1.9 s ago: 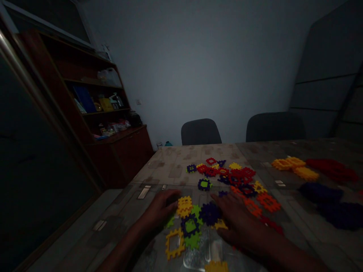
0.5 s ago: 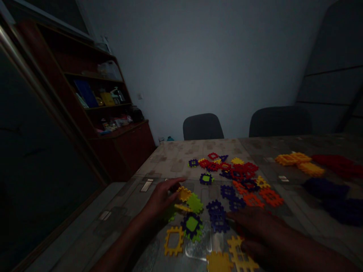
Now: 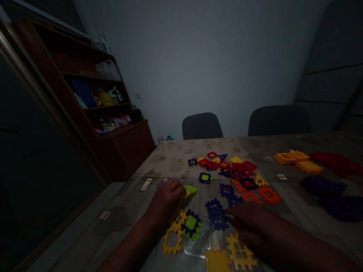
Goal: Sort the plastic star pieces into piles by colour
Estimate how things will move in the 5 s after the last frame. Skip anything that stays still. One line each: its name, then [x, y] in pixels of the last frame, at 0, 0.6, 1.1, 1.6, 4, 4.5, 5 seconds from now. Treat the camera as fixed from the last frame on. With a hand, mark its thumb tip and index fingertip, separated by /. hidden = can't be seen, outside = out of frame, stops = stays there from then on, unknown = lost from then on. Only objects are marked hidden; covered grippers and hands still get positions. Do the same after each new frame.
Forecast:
solid green star piece: [191, 190] [218, 214] [229, 202] stops
solid yellow star piece: [186, 193] [208, 213] [219, 234] [217, 252] outside outside outside
solid yellow star piece: [217, 261] [217, 261] [217, 261] [216, 271] hidden hidden hidden
yellow lattice star piece: [179, 221] [179, 221] [179, 221] [180, 219] outside outside outside
left hand: [180, 191]/[183, 197] [198, 213]/[201, 219] [208, 234]/[213, 240] [183, 210]/[189, 203] outside/[219, 264] outside outside/[214, 268]
right hand: [244, 234]/[233, 235] [225, 224]/[218, 220] [239, 208]/[231, 203] [226, 263]/[212, 222] outside/[246, 270] outside outside

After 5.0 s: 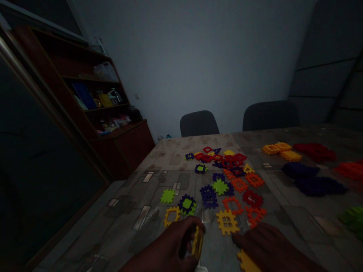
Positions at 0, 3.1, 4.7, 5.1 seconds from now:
solid yellow star piece: [247, 261] hidden [248, 248] [289, 231]
yellow window star piece: [227, 222] [208, 242] [207, 234] [226, 217]
left hand: [192, 268]/[205, 235] outside/[211, 227] [199, 242]/[208, 213] [217, 229]/[225, 193]

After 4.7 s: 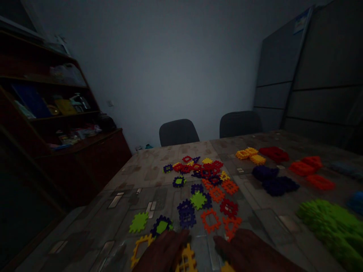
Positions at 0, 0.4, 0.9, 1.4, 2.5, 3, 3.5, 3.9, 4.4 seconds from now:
solid yellow star piece: [227, 267] [260, 240] [270, 174] hidden [258, 159] [254, 157] [252, 155] [254, 157] [256, 159]
yellow window star piece: [186, 261] [204, 234] [221, 198] [236, 166] [237, 169] [236, 169] [239, 164] [242, 158] [250, 146]
left hand: outside/[187, 233] [196, 251]/[203, 207] [219, 211]/[223, 181] [239, 169]/[235, 160] [240, 171]/[237, 163] [239, 172]/[236, 164] [242, 171]/[238, 154] [244, 164]/[241, 145] [226, 166]/[228, 154]
right hand: [230, 262]/[214, 239] [267, 250]/[242, 205] [274, 181]/[258, 157] unknown

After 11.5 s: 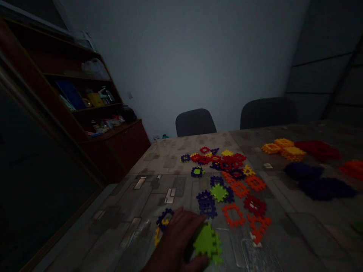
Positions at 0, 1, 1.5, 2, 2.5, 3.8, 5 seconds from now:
solid green star piece: [219, 192] [219, 192] [217, 193] [214, 193] [212, 193] [246, 257] [212, 253]
solid green star piece: [205, 240] [211, 247] [214, 250] [214, 251] [214, 250] [214, 253] hidden
left hand: [204, 257]/[206, 220] [215, 269]/[214, 227] outside/[217, 229] outside/[217, 230] outside/[215, 226] outside/[211, 227] [184, 223]/[190, 207]

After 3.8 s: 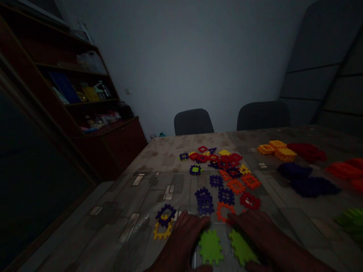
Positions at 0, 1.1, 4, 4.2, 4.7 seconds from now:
solid green star piece: [242, 247] [209, 246] [216, 248] [216, 248] hidden
purple frame star piece: [195, 169] [195, 169] [186, 196] [184, 198] [184, 198]
solid green star piece: [196, 169] [196, 169] [201, 188] stops
purple window star piece: [184, 156] [184, 156] [197, 188] [193, 188] [193, 188]
solid green star piece: hidden hidden [193, 179] [207, 233] [212, 248]
left hand: outside/[209, 222] [183, 218]/[188, 203] [194, 190]/[196, 169] [204, 253]/[210, 207] outside/[216, 229]
right hand: [251, 263]/[225, 219] [205, 253]/[196, 224] unknown

